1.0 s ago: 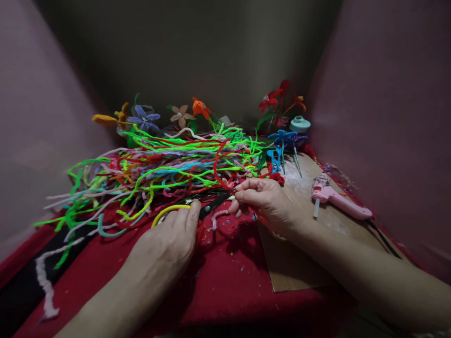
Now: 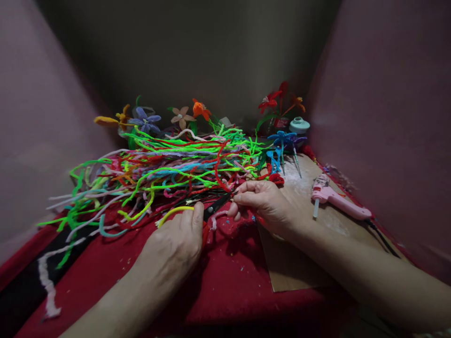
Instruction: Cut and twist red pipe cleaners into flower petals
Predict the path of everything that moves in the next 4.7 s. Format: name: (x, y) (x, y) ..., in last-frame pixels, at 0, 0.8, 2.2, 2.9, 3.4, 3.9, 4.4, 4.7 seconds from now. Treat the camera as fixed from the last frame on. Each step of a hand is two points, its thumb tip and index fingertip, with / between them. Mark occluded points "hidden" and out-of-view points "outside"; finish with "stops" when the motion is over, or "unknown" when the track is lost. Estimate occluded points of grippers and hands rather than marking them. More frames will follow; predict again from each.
scissors with red and yellow handles: (206, 213) (207, 215) (194, 200) (211, 189) (217, 188) (221, 198) (224, 205) (223, 205)
long red pipe cleaner: (217, 170) (218, 170) (210, 172) (224, 162) (311, 149) (310, 214) (319, 220) (317, 221)
left hand: (187, 230)/(202, 211) (187, 231)/(204, 211) (201, 218)/(201, 199) (234, 201)/(228, 179) (237, 209)/(229, 193) unknown
right hand: (234, 199)/(237, 203) (235, 202)/(238, 203) (232, 202)/(235, 201) (228, 217)/(231, 217) (234, 196)/(233, 198) (241, 186)/(242, 187) (248, 181)/(248, 179) (247, 183)/(247, 181)

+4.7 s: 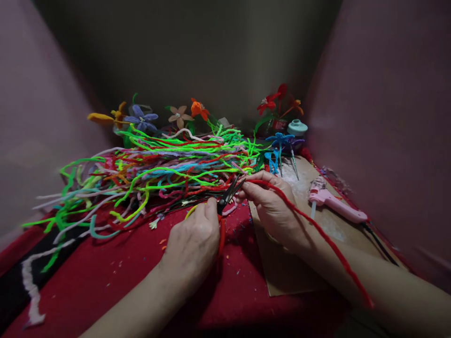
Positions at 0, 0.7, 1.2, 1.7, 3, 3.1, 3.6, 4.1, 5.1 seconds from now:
scissors with red and yellow handles: (220, 207) (220, 207) (219, 208) (199, 195) (149, 220) (149, 220) (149, 220) (149, 220) hidden
long red pipe cleaner: (315, 224) (315, 223) (313, 225) (324, 227) (308, 188) (315, 183) (319, 187) (284, 188) (268, 178)
left hand: (205, 219)/(213, 207) (205, 221)/(213, 210) (202, 221)/(210, 212) (201, 208)/(200, 197) (222, 212)/(218, 223) (219, 214)/(214, 225) (214, 220)/(213, 222) (221, 216)/(217, 226) (197, 214)/(194, 220)
right hand: (244, 184)/(245, 183) (244, 184)/(246, 181) (243, 186)/(246, 183) (245, 186)/(246, 184) (233, 196)/(238, 189) (234, 193)/(238, 188) (235, 189)/(238, 186) (222, 210)/(225, 218) (226, 201)/(228, 208)

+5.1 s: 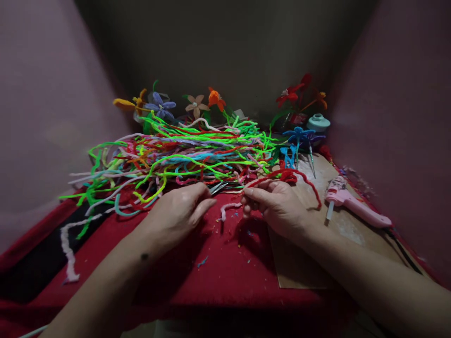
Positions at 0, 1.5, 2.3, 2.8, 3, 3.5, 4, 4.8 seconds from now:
long red pipe cleaner: (288, 171) (316, 168) (310, 168) (316, 173) (318, 174) (309, 166) (317, 169) (318, 169)
left hand: (212, 202)/(208, 207) (186, 227)/(203, 207) (189, 231)/(203, 212) (187, 230)/(202, 211) (187, 231)/(202, 211) (193, 235)/(206, 219) (186, 231)/(200, 212) (192, 229)/(202, 214)
right hand: (243, 191)/(244, 198) (249, 187)/(252, 195) (250, 183)/(252, 192) (249, 187)/(249, 198) (249, 188)/(248, 201) (249, 184)/(248, 191) (248, 186)/(252, 195) (247, 191)/(248, 195)

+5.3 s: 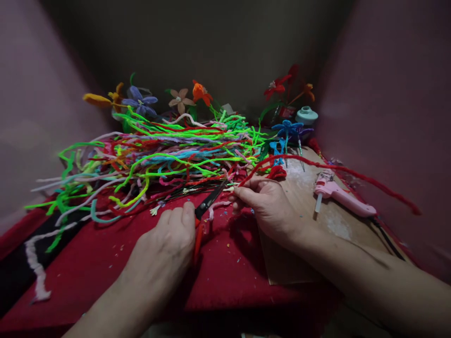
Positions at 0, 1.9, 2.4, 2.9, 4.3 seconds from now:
scissors with red and yellow handles: (198, 213) hidden (185, 200) (202, 209) (208, 210)
long red pipe cleaner: (328, 167) hidden (267, 238) (254, 255) (261, 258)
right hand: (234, 189)/(237, 198) (263, 149)/(259, 152) (245, 175)/(235, 180) (235, 190)/(243, 203) (235, 202)/(245, 214)

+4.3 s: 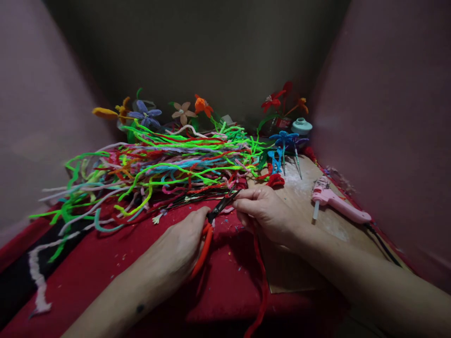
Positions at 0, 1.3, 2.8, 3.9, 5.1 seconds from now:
scissors with red and yellow handles: (210, 218) (159, 211) stops
long red pipe cleaner: (262, 265) (199, 215) (220, 190) (224, 176) (217, 182)
left hand: (207, 230)/(216, 220) (210, 236)/(220, 196) (194, 175)/(200, 176) (225, 161)/(225, 154) (227, 183)/(225, 191)
right hand: (236, 210)/(246, 222) (249, 176)/(245, 176) (239, 183)/(232, 185) (223, 200)/(222, 209) (228, 200)/(221, 208)

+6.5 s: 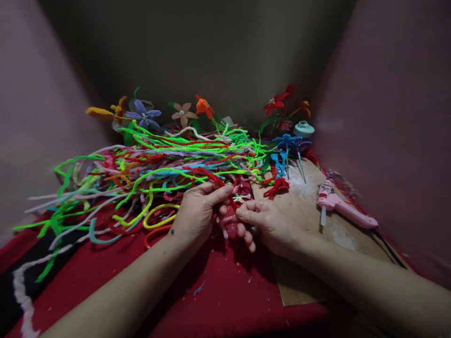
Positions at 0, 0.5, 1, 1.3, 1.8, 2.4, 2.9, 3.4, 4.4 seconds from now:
long red pipe cleaner: (222, 185) (225, 185) (228, 187) (229, 191) (238, 214) (222, 226) (245, 193) (237, 235) (240, 188)
left hand: (235, 187)/(228, 196) (242, 192)/(235, 205) (241, 193)/(238, 204) (242, 196)/(236, 209) (234, 207)/(239, 208) (245, 215)/(232, 224) (240, 208)/(243, 209) (244, 218)/(243, 224) (238, 203)/(231, 212)
right hand: (235, 211)/(235, 222) (237, 207)/(236, 219) (238, 207)/(237, 214) (239, 207)/(239, 213) (242, 214)/(243, 219) (249, 223)/(245, 231) (247, 213)/(248, 223) (244, 222)/(250, 233) (241, 210)/(243, 216)

